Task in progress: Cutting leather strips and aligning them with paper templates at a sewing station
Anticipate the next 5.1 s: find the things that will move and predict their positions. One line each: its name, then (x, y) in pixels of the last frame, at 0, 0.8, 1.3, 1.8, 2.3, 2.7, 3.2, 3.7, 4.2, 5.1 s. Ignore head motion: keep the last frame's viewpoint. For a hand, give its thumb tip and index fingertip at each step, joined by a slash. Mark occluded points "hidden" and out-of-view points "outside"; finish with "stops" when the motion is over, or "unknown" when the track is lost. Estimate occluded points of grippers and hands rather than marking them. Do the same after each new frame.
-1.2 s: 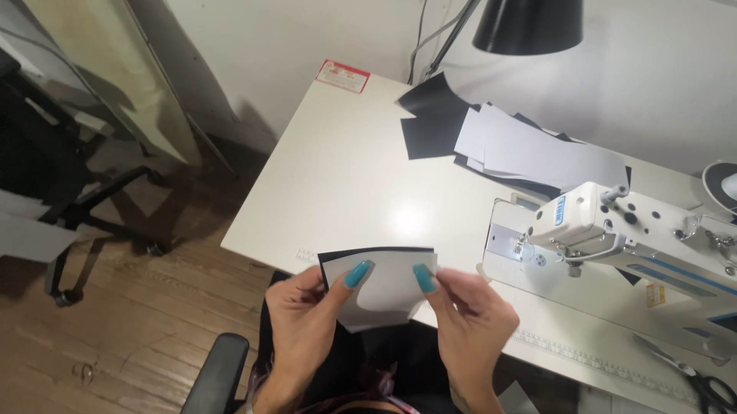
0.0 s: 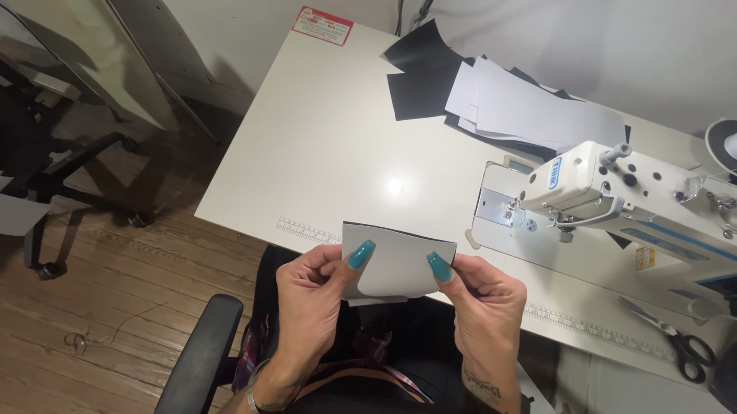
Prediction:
white paper template stacked with black leather strip: (397, 265) (463, 291) (413, 265) (411, 228) (406, 230) (405, 227) (404, 227) (403, 231) (407, 231) (410, 221)
left hand: (362, 253)/(366, 254) (453, 306)/(461, 301) (367, 234)/(357, 235) (349, 182)/(351, 172) (311, 152)/(310, 130) (323, 242)/(348, 149) (310, 238)/(335, 149) (309, 233)/(334, 149) (313, 232)/(336, 151) (463, 274)/(481, 245)
right hand: (437, 270)/(440, 251) (481, 301)/(490, 298) (522, 274)/(521, 274) (510, 244)/(507, 245) (509, 238)/(504, 246) (507, 238)/(504, 248) (509, 239)/(505, 248) (510, 240)/(505, 246) (512, 241)/(507, 249) (520, 265)/(534, 257)

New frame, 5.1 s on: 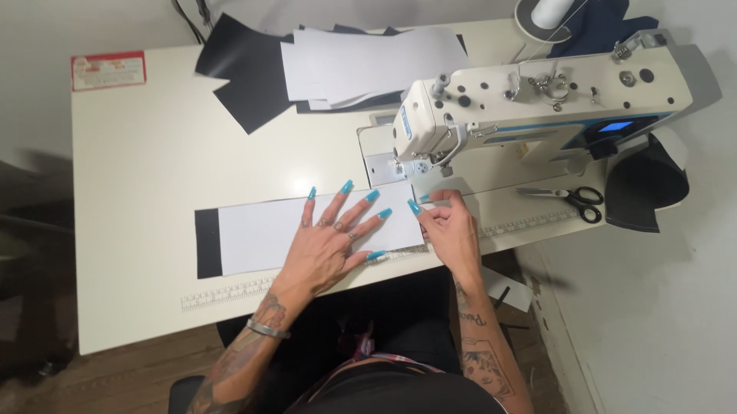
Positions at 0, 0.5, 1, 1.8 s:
white paper template stacked with black leather strip: (309, 231) (307, 233) (318, 260) (305, 229)
left hand: (379, 253)/(383, 216) (382, 241)/(390, 206) (390, 245)/(400, 205) (387, 230)/(387, 196)
right hand: (422, 215)/(431, 200) (418, 230)/(433, 215) (426, 267)/(441, 257) (411, 220)/(431, 209)

